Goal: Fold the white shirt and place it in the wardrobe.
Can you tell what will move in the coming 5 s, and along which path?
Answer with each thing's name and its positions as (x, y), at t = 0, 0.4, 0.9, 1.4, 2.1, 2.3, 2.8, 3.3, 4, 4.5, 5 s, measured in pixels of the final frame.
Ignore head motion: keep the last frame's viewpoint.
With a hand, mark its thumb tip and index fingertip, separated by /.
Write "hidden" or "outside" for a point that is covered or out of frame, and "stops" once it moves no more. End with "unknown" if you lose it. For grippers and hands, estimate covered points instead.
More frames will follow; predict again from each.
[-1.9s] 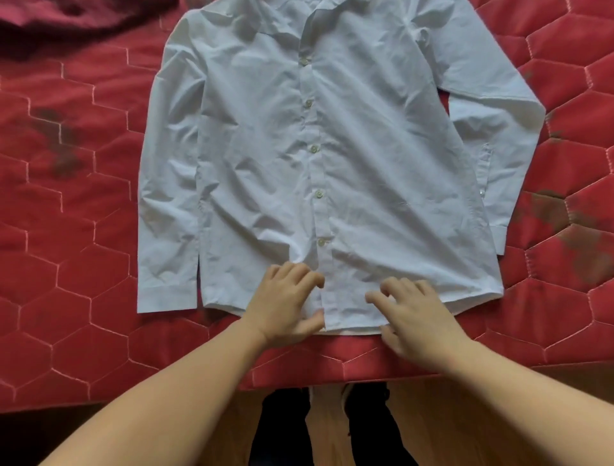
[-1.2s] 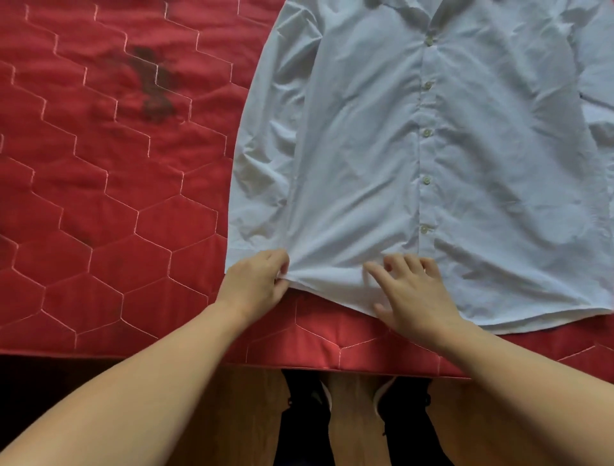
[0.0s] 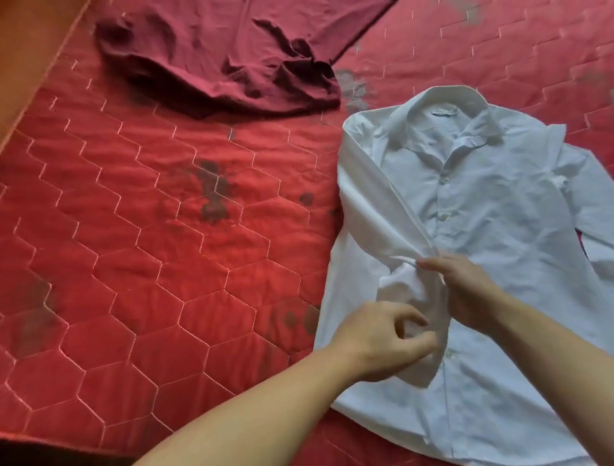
white button-up shirt: (456, 279) (462, 248) (447, 235) (428, 214) (415, 212) (417, 212) (421, 225) (437, 236) (448, 256) (455, 257) (461, 246)
left hand: (431, 335)/(430, 323) (348, 239)/(338, 228) (352, 190)/(356, 182) (300, 185)/(303, 183) (289, 186)/(296, 186) (310, 171)/(307, 173) (298, 172)/(300, 174) (379, 227)/(372, 198) (421, 301)/(419, 253) (557, 312)/(569, 284) outside
right hand: (413, 268)/(402, 266) (454, 298)/(441, 302) (391, 171)/(405, 176) (362, 144)/(358, 151) (333, 141)/(346, 147) (323, 124)/(331, 146) (415, 275)/(400, 276) (435, 297)/(416, 294) (456, 340)/(473, 352) outside outside

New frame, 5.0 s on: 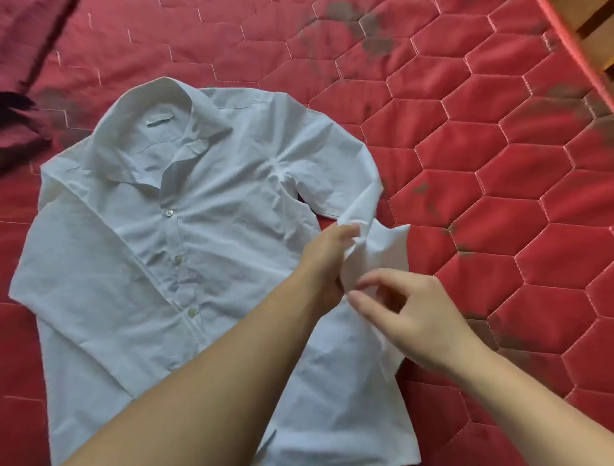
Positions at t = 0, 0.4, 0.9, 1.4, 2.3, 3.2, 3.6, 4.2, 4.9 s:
white button-up shirt: (211, 293) (200, 290) (203, 288) (193, 286) (182, 306) (203, 302) (214, 302) (194, 266) (182, 236)
left hand: (364, 230)/(374, 234) (274, 262)/(315, 263) (204, 301)/(215, 308) (200, 272)/(190, 258) (144, 343)/(172, 312) (146, 350)/(140, 361) (133, 362)/(127, 376) (182, 235)/(172, 199) (181, 219)/(162, 183)
right hand: (351, 294)/(352, 284) (312, 198)/(288, 236) (256, 210)/(253, 240) (242, 237)/(238, 241) (181, 344)/(191, 328) (232, 345)/(232, 355) (216, 355)/(221, 368) (223, 206)/(222, 199) (177, 95)/(184, 99)

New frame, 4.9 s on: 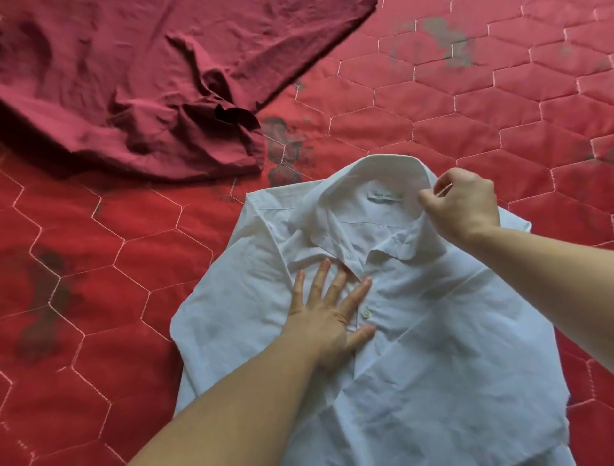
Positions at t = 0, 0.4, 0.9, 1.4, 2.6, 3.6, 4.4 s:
white button-up shirt: (379, 356) (381, 395) (370, 437) (373, 446) (378, 461) (355, 440) (365, 446)
left hand: (373, 324)/(370, 275) (352, 262)/(354, 281) (309, 368)/(315, 364) (326, 295)/(278, 295) (239, 342)/(265, 336) (530, 369)/(523, 317) (482, 357)/(470, 299)
right hand: (428, 189)/(432, 195) (462, 321)/(468, 317) (472, 368)/(486, 377) (469, 334)/(457, 332) (557, 383)/(524, 368) (558, 320)/(554, 347) (539, 316)/(553, 302)

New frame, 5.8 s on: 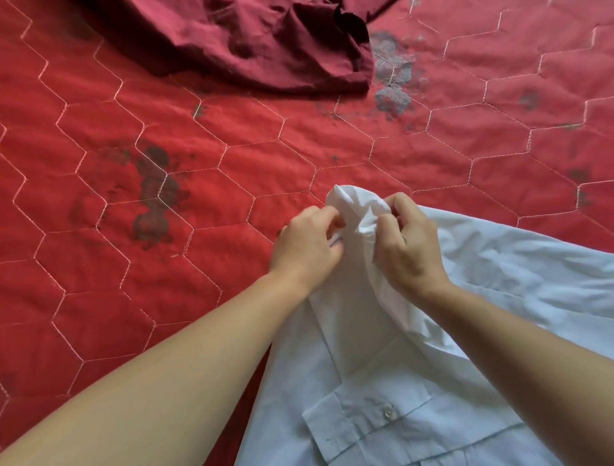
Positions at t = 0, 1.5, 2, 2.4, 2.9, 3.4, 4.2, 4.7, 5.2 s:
white button-up shirt: (441, 360) (459, 408) (459, 408) (457, 429) (502, 458) (517, 371) (539, 340) (539, 340) (562, 348)
left hand: (339, 233)/(337, 231) (362, 297)/(385, 262) outside outside outside (395, 274)/(399, 287) (417, 225)/(415, 208) (587, 356)/(590, 298) (608, 350)/(590, 286)
right hand: (384, 209)/(387, 228) (400, 336)/(400, 298) outside outside outside outside (552, 246)/(553, 234) outside outside

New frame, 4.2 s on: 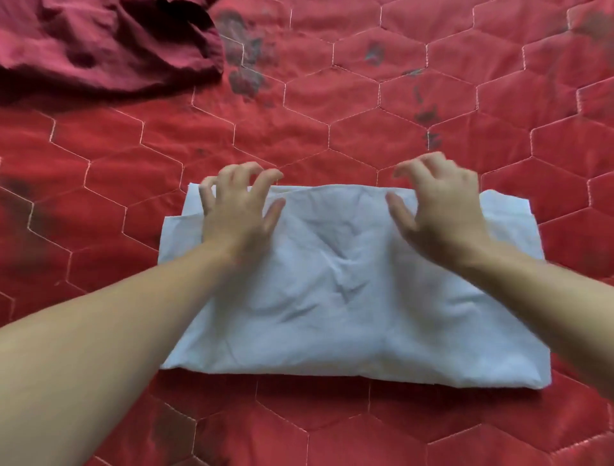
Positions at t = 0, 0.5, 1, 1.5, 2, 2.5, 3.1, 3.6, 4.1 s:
white button-up shirt: (355, 283) (355, 283) (373, 287) (355, 280) (355, 280) (277, 285) (285, 271) (294, 274) (329, 280)
left hand: (280, 200)/(279, 184) (447, 284)/(446, 232) (455, 275)/(442, 221) (402, 250)/(393, 205) (241, 258)/(242, 219) (161, 211)/(163, 218) (197, 212)/(183, 243) (194, 244)/(168, 289) (198, 298)/(206, 289)
right hand: (391, 192)/(396, 180) (520, 222)/(529, 214) (546, 192)/(543, 213) (434, 248)/(439, 212) (296, 269)/(298, 232) (196, 209)/(205, 211) (197, 219)/(202, 191) (210, 240)/(219, 205) (200, 328)/(203, 290)

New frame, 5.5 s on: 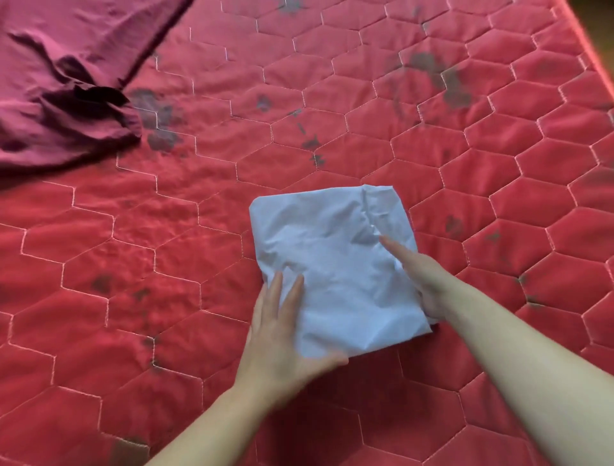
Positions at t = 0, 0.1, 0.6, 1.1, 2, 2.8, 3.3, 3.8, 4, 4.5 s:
white button-up shirt: (341, 269) (341, 270) (333, 257) (340, 275) (347, 275) (346, 275) (348, 302) (315, 309) (309, 314) (307, 330)
left hand: (346, 361)/(305, 274) (345, 366)/(306, 276) (286, 331)/(263, 292) (252, 337)/(291, 310) (341, 315)/(333, 268) (305, 288)/(276, 268) (314, 324)/(300, 305) (288, 295)/(314, 305) (303, 307)/(315, 328) (312, 359)/(314, 336)
right hand: (373, 237)/(363, 251) (353, 239)/(360, 243) (367, 213)/(371, 219) (389, 253)/(390, 257) (330, 242)/(326, 214) (388, 309)/(407, 272) (394, 310)/(399, 292) (295, 341)/(302, 286) (275, 375)/(275, 353) (317, 328)/(334, 358)

